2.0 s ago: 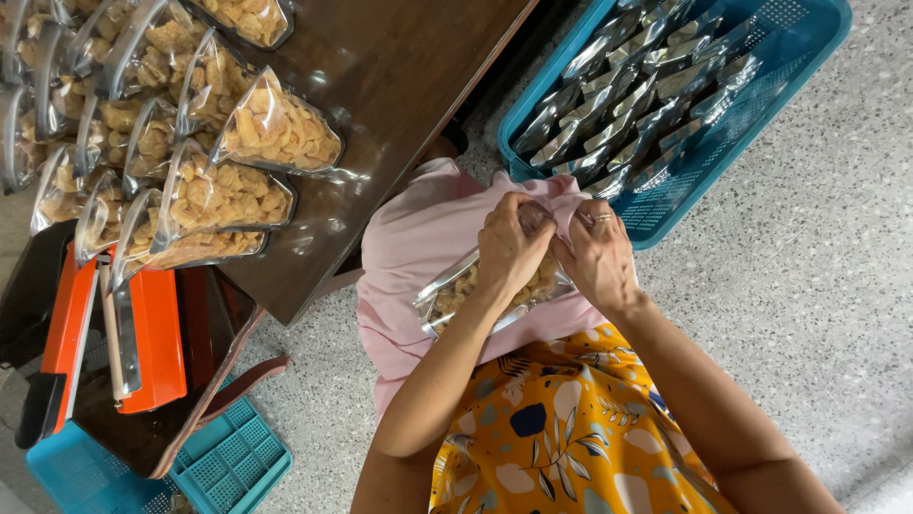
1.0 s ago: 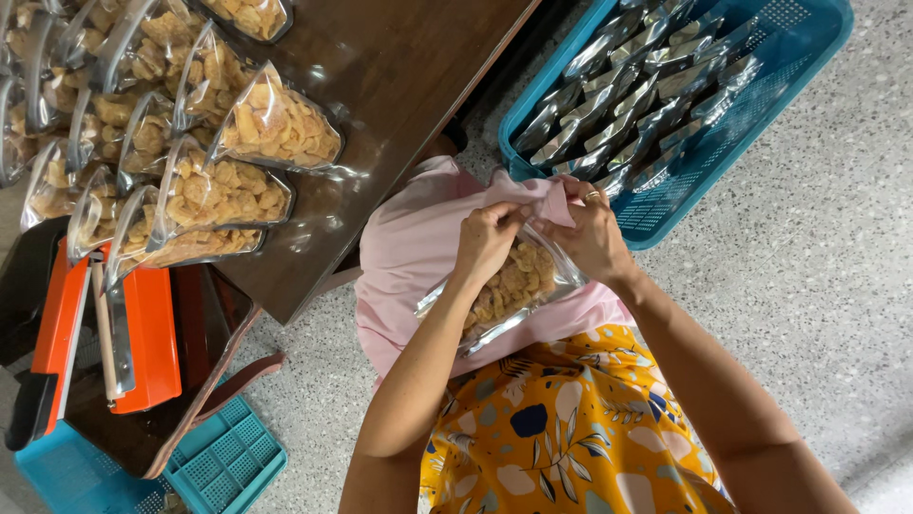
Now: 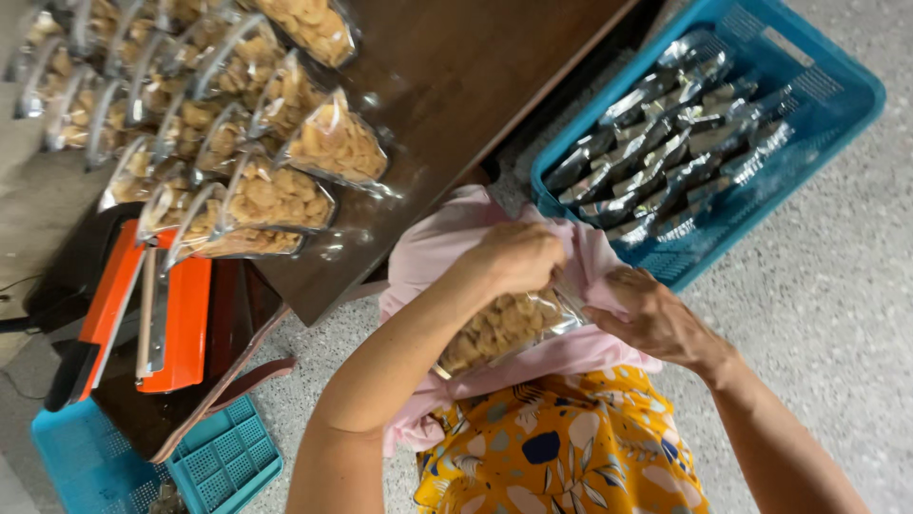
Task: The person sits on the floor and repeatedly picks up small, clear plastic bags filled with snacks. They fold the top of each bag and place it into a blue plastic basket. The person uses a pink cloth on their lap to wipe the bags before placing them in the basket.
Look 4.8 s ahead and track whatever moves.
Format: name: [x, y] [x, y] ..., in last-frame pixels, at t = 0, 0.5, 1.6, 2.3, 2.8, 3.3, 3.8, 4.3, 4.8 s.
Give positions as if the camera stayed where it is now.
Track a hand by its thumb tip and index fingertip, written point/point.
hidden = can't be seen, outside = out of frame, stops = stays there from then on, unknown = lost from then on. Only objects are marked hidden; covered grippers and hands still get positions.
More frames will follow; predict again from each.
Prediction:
pink cloth: [478, 264] [491, 305] [513, 288] [513, 288] [513, 288] [577, 288] [597, 293] [554, 295] [524, 320]
clear foil-backed snack bag: [502, 326] [376, 26] [328, 34] stops
clear foil-backed snack bag: hidden hidden [633, 240] [602, 213] [496, 258] [496, 255] [506, 264] [509, 266] [519, 262]
left hand: [540, 270]/[551, 268] [315, 9]/outside [465, 187]/[468, 167] [548, 294]/[523, 226] [452, 285]/[462, 269] [446, 276]/[451, 262] [456, 274]/[456, 254] [471, 285]/[468, 268] [468, 284]/[474, 277]
right hand: [607, 314]/[604, 304] [602, 301]/[597, 300] [638, 236]/[630, 230] [590, 313]/[587, 292] [641, 262]/[662, 294] [732, 242]/[687, 243] [739, 277]/[677, 267] [600, 353]/[588, 328] [622, 234]/[611, 227]

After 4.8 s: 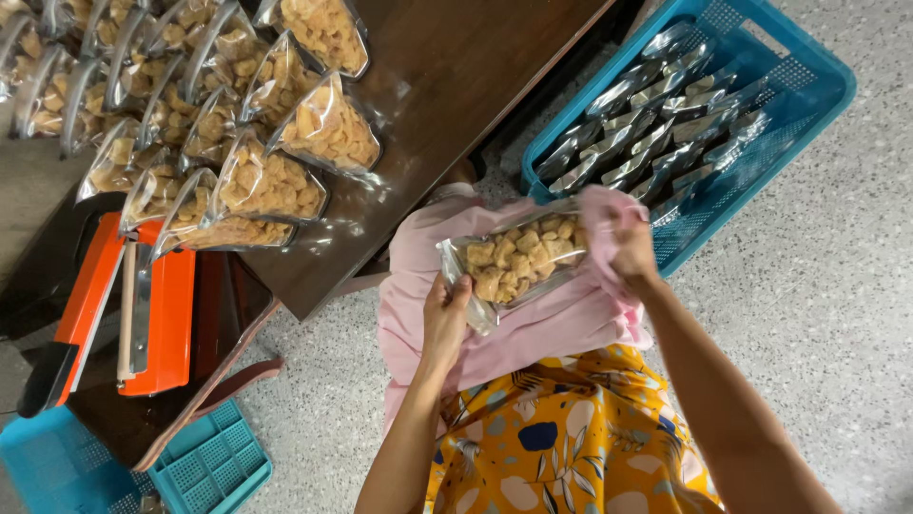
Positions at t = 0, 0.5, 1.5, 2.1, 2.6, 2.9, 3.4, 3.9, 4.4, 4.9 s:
pink cloth: [521, 314] [520, 266] [524, 271] [547, 315] [540, 314] [535, 286] [533, 312] [528, 316] [533, 315] [525, 328]
clear foil-backed snack bag: [516, 257] [481, 293] [476, 317] [508, 284] [509, 278] [489, 310] [516, 276] [517, 277] [524, 275] [526, 282]
left hand: [466, 279]/[471, 273] [474, 298]/[478, 283] [472, 327]/[471, 324] [467, 310]/[471, 300] [468, 306]/[472, 297] [499, 311]/[500, 304] [533, 210]/[528, 194] [535, 212]/[538, 200] [544, 218]/[543, 211] [549, 222]/[550, 215]
right hand: [616, 228]/[604, 221] [506, 294]/[510, 278] [521, 346]/[532, 345] [682, 240]/[611, 236] [569, 220]/[552, 215] [647, 239]/[610, 238] [595, 277]/[597, 261] [575, 252]/[582, 241] [704, 296]/[627, 253] [583, 251]/[586, 245]

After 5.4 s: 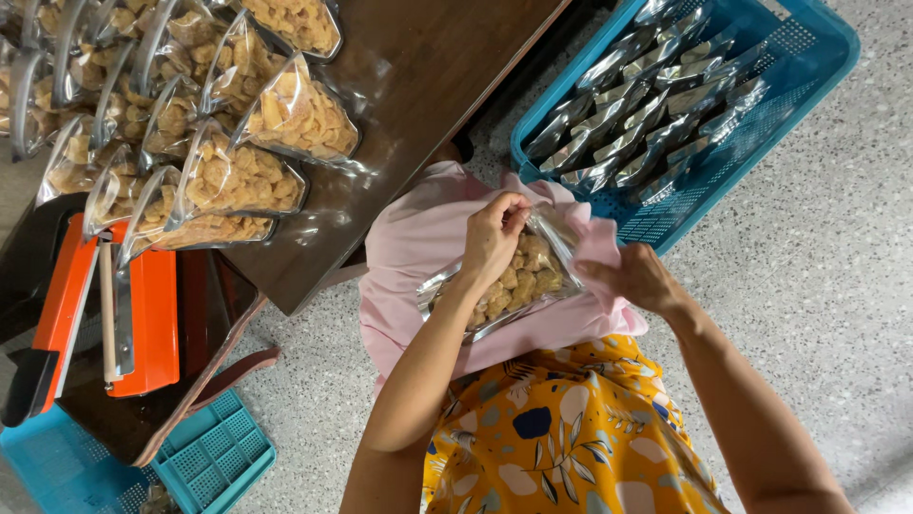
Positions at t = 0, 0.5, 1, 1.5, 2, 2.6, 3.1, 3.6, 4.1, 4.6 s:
pink cloth: [514, 321] [517, 324] [453, 258] [449, 256] [448, 258] [442, 256] [478, 298] [498, 292] [498, 280] [498, 280]
clear foil-backed snack bag: [511, 278] [506, 283] [496, 287] [507, 284] [512, 286] [500, 301] [403, 67] [324, 49] [328, 34] [328, 34]
left hand: [528, 211]/[527, 205] [564, 226]/[523, 203] [555, 238]/[533, 204] [527, 224]/[530, 208] [537, 215]/[539, 214] [551, 256]/[562, 230] [343, 29]/[347, 16] [270, 41]/[262, 23] [470, 172]/[464, 146] [501, 218]/[504, 199]
right hand: [585, 268]/[594, 273] [651, 246]/[648, 258] [558, 253]/[573, 231] [553, 231]/[557, 213] [553, 238]/[555, 236] [580, 299]/[585, 285] [583, 266]/[604, 268] [603, 264]/[615, 270] [609, 194]/[598, 187] [600, 202]/[590, 195]

